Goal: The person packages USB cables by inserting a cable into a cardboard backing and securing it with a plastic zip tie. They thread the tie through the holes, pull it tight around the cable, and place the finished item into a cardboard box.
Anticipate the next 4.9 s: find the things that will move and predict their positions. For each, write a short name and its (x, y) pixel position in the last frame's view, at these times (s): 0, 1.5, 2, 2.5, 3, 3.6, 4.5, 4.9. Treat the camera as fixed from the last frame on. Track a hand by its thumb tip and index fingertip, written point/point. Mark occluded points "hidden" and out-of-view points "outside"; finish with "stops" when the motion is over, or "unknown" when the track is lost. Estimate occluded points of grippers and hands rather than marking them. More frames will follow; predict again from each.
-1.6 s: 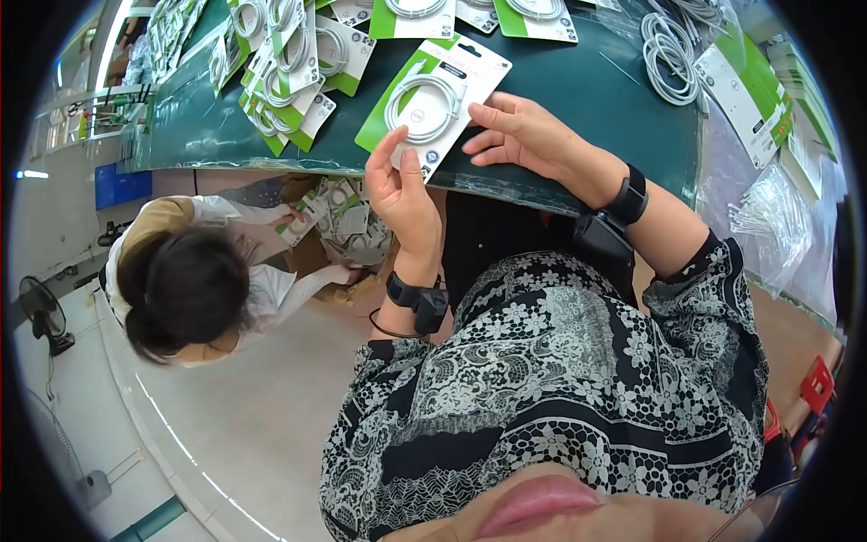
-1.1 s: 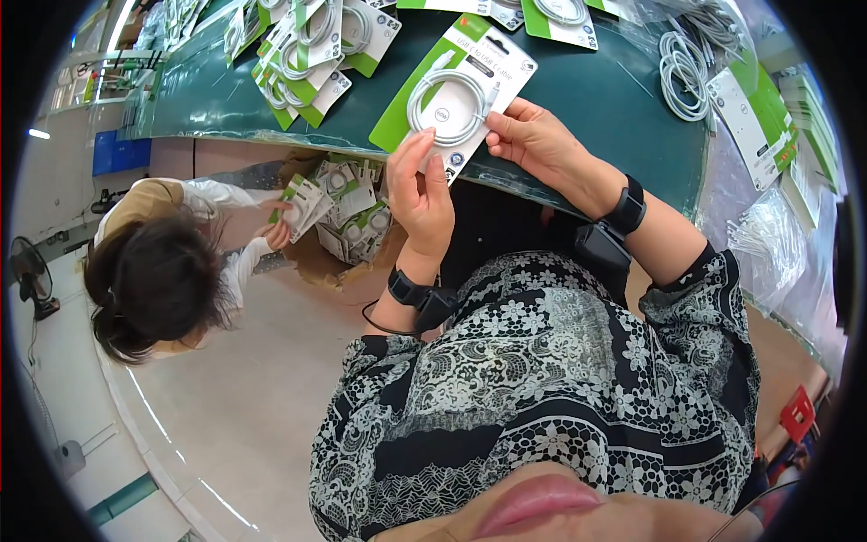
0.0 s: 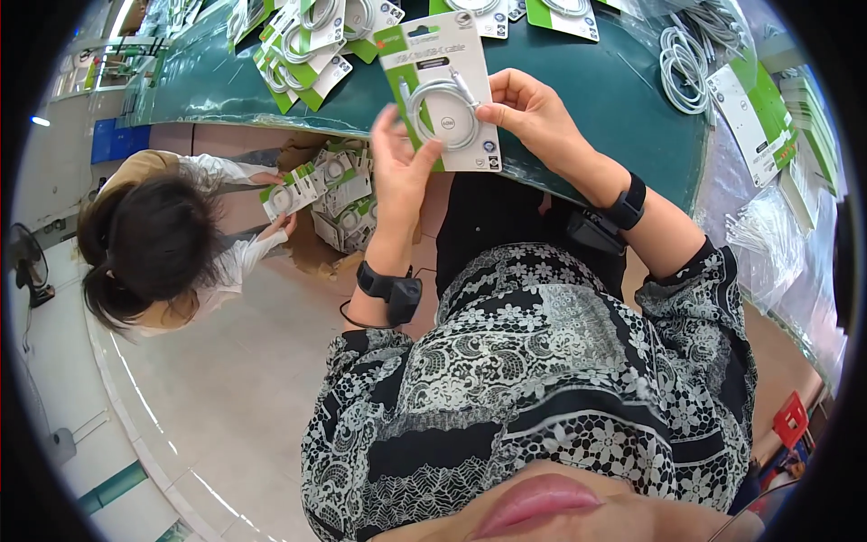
green and white card with coiled USB cable: (440, 98) (464, 138) (462, 139) (472, 144) (476, 153) (470, 104) (447, 70) (391, 58)
green and white card with coiled USB cable: hidden hidden hidden hidden hidden hidden (512, 40) (552, 29)
left hand: (435, 134)/(393, 105) (445, 126)/(436, 114) (461, 127)/(445, 107) (464, 134)/(440, 97) (470, 138)/(448, 102) (422, 102)/(372, 63) (429, 69)/(414, 71) (375, 58)/(360, 60)
right hand: (479, 103)/(472, 91) (486, 126)/(489, 107) (489, 122)/(491, 111) (485, 105)/(490, 103) (481, 123)/(491, 119) (492, 95)/(494, 98) (494, 72)/(490, 47) (579, 17)/(548, 9)

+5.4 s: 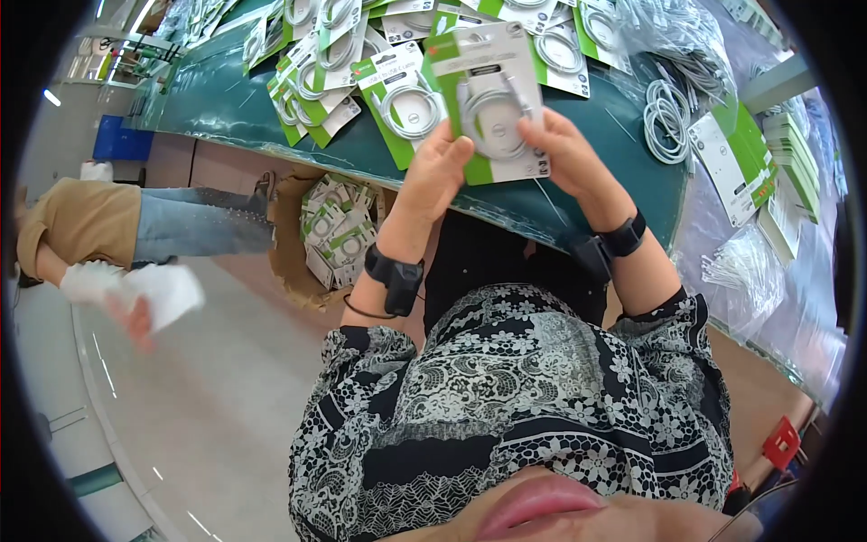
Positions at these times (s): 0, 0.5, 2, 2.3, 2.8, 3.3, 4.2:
green and white card with coiled USB cable: (489, 104) (479, 97) (485, 116) (488, 116) (489, 117) (499, 119) (474, 109)
left hand: (456, 129)/(458, 107) (475, 132)/(470, 103) (497, 150)/(471, 113) (496, 148)/(475, 112) (485, 140)/(475, 105) (490, 131)/(485, 104) (482, 139)/(471, 117)
right hand: (531, 107)/(505, 100) (513, 107)/(510, 85) (519, 117)/(522, 105) (524, 113)/(529, 102) (522, 108)/(523, 91) (528, 99)/(506, 104) (493, 152)/(487, 90)

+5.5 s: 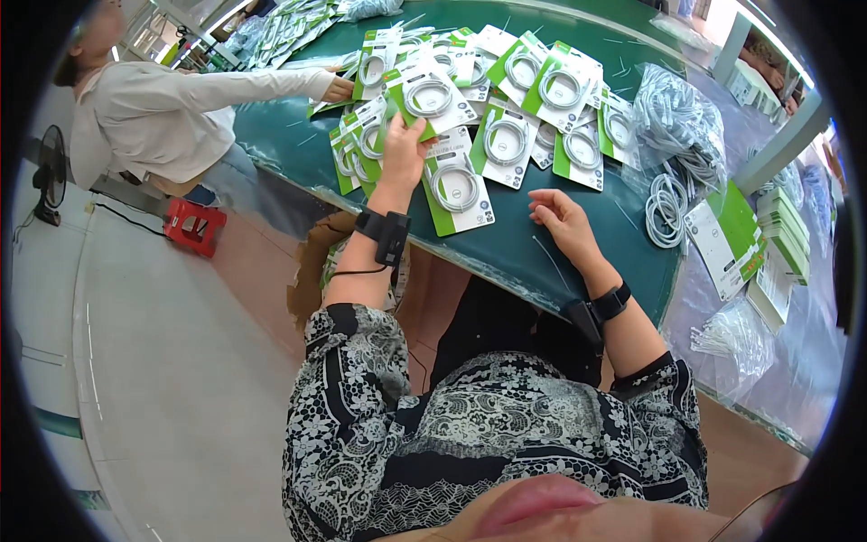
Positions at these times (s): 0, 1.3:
green and white card with coiled USB cable: (428, 95) (463, 64)
left hand: (418, 113)/(420, 104) (466, 228)/(468, 226)

